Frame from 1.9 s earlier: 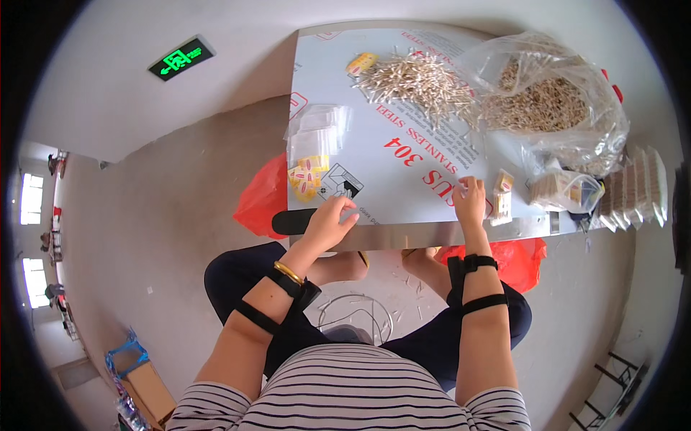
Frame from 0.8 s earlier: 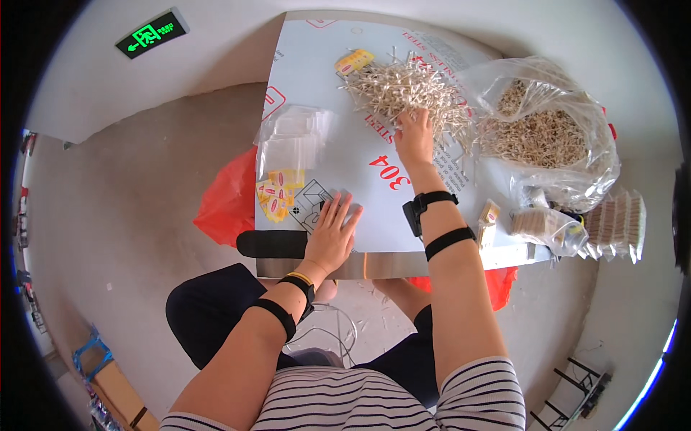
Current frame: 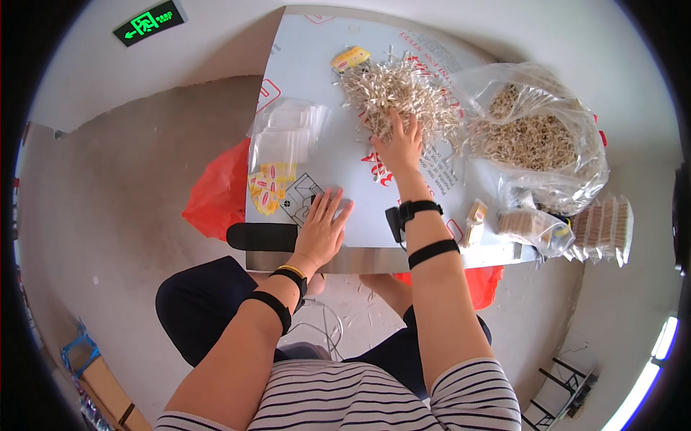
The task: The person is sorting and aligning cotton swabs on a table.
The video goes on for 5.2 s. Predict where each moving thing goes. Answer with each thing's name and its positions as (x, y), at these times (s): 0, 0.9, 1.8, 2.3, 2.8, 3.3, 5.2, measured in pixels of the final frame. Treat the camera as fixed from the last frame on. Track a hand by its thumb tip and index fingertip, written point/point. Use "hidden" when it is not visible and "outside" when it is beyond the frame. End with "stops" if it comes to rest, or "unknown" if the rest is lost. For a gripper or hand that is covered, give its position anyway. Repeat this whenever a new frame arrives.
small batch of cotton swabs: (389, 127) (378, 169) (374, 166) (375, 174) stops
few wooden cotton swabs: hidden hidden hidden (405, 177) (393, 165) (405, 175) (372, 123)
left hand: (340, 227)/(351, 203) (352, 234)/(362, 211) stops
right hand: (371, 140)/(393, 110) (387, 204)/(388, 183) (380, 189)/(385, 187) (402, 177)/(397, 175) (388, 169)/(394, 169) (409, 170)/(406, 168) (367, 124)/(372, 126)

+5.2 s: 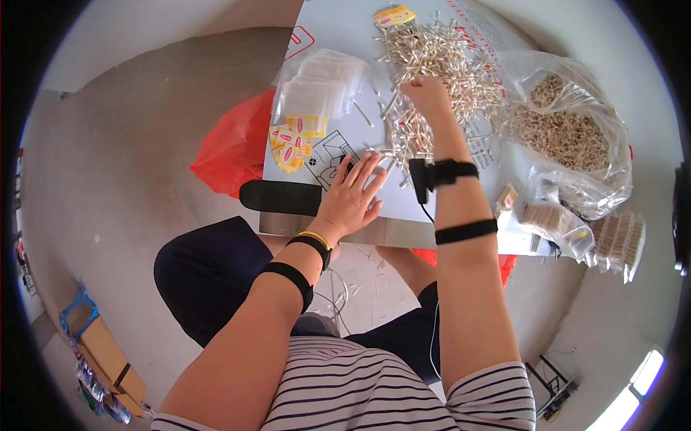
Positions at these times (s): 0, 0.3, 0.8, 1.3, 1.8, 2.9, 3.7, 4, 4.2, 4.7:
few wooden cotton swabs: (408, 86) (450, 161) (406, 99) (400, 93) (437, 167) (419, 224) (452, 187) (452, 222) (470, 271) (484, 377)
single cotton swab: hidden hidden hidden hidden hidden hidden (412, 147) (438, 212) (446, 265) hidden
left hand: (379, 200)/(382, 172) (380, 200)/(385, 171) (377, 199)/(382, 171) (380, 200)/(384, 172) (377, 199)/(382, 171) (386, 131)/(375, 125) (419, 154)/(417, 145) (445, 219)/(441, 205) (448, 275)/(446, 260) (471, 389)/(483, 376)
right hand: (403, 87)/(407, 90) (461, 159)/(455, 157) (398, 101)/(403, 103) (392, 95)/(399, 92) (455, 166)/(443, 172) (418, 231)/(426, 228) (452, 187)/(441, 183) (459, 228)/(447, 224) (461, 288)/(461, 276) (505, 375)/(496, 372)

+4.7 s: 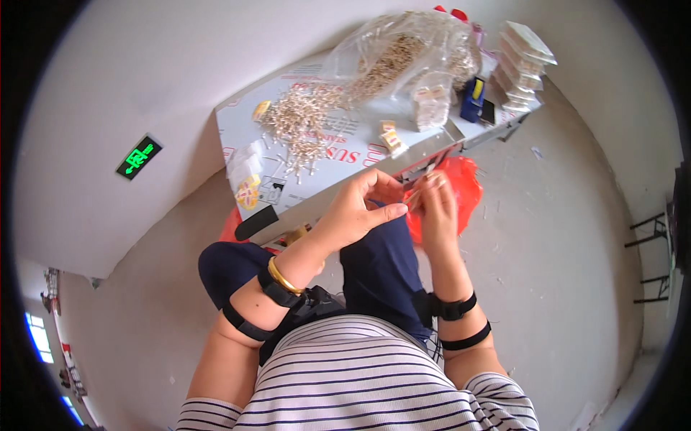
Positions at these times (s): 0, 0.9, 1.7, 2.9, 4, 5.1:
single cotton swab: hidden hidden (241, 94) (256, 100) stops
left hand: (401, 207)/(400, 191) (253, 199)/(265, 193) (227, 88)/(237, 80) (244, 93)/(254, 91) stops
right hand: (429, 177)/(419, 184) (473, 228)/(469, 230) (383, 179)/(377, 180) (322, 177)/(326, 172) (331, 175)/(329, 158) (331, 168)/(318, 154)

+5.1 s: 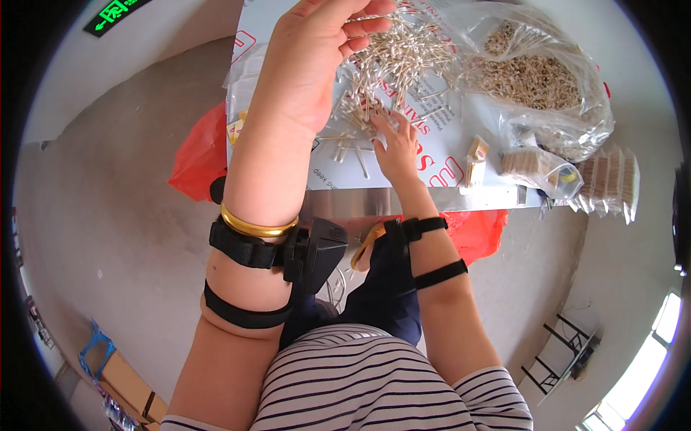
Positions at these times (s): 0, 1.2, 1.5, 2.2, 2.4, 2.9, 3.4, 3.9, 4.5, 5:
small batch of cotton swabs: (361, 116) (347, 138) stops
single cotton swab: (367, 18) (365, 12) (358, 9) (360, 10) (357, 10) stops
right hand: (379, 144)/(374, 116) (374, 129)/(370, 116) (370, 114)/(366, 108) (371, 127)/(364, 119) (363, 123)/(355, 116) (352, 105)/(351, 102) (357, 113)/(358, 111) (366, 119)/(366, 116) (383, 120)/(385, 116) (402, 106)/(397, 103)

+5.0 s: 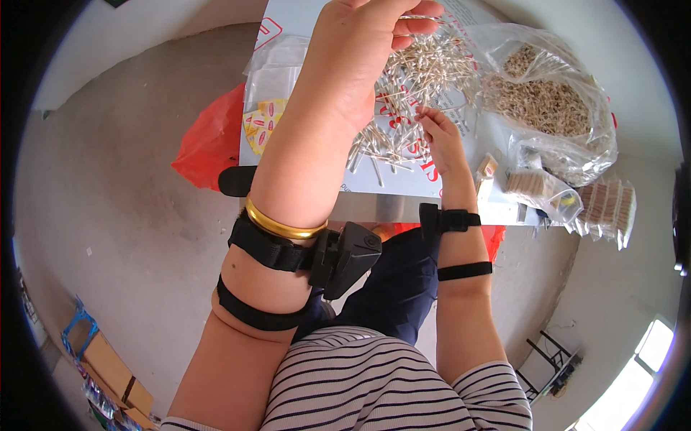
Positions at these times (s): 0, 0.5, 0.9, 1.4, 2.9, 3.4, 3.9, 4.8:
small batch of cotton swabs: (378, 144) (378, 144) (378, 144) (378, 144) (366, 140) (364, 141) (369, 145) (387, 145)
single cotton swab: (419, 17) (419, 18) (413, 14) (408, 16) (404, 14) (398, 11) (393, 8) (364, 1)
single cotton swab: (419, 112) (405, 151) (421, 174) hidden hidden hidden hidden hidden
right hand: (421, 116)/(417, 112) (400, 153)/(404, 153) (425, 183)/(432, 182) (478, 255)/(483, 262) (381, 150)/(379, 131) (380, 130)/(378, 106) (382, 161)/(379, 142) (411, 185)/(419, 170)

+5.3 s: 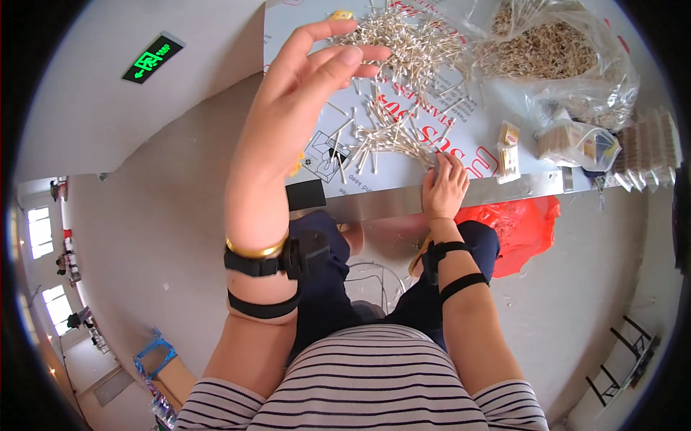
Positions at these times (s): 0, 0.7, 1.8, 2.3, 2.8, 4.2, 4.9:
small batch of cotton swabs: (389, 141) (389, 141) (403, 141) (394, 143) (396, 146) (383, 141) (383, 142)
left hand: (349, 50)/(356, 33) (388, 172)/(356, 118) (379, 133)/(381, 119) (346, 116)/(367, 105) (371, 133)/(369, 124) (357, 148)/(360, 140) (337, 120)/(336, 118)
right hand: (432, 172)/(441, 154) (434, 173)/(442, 156) (435, 175)/(443, 157) (434, 175)/(442, 156) (432, 174)/(440, 156) (407, 149)/(404, 135) (416, 162)/(418, 157)

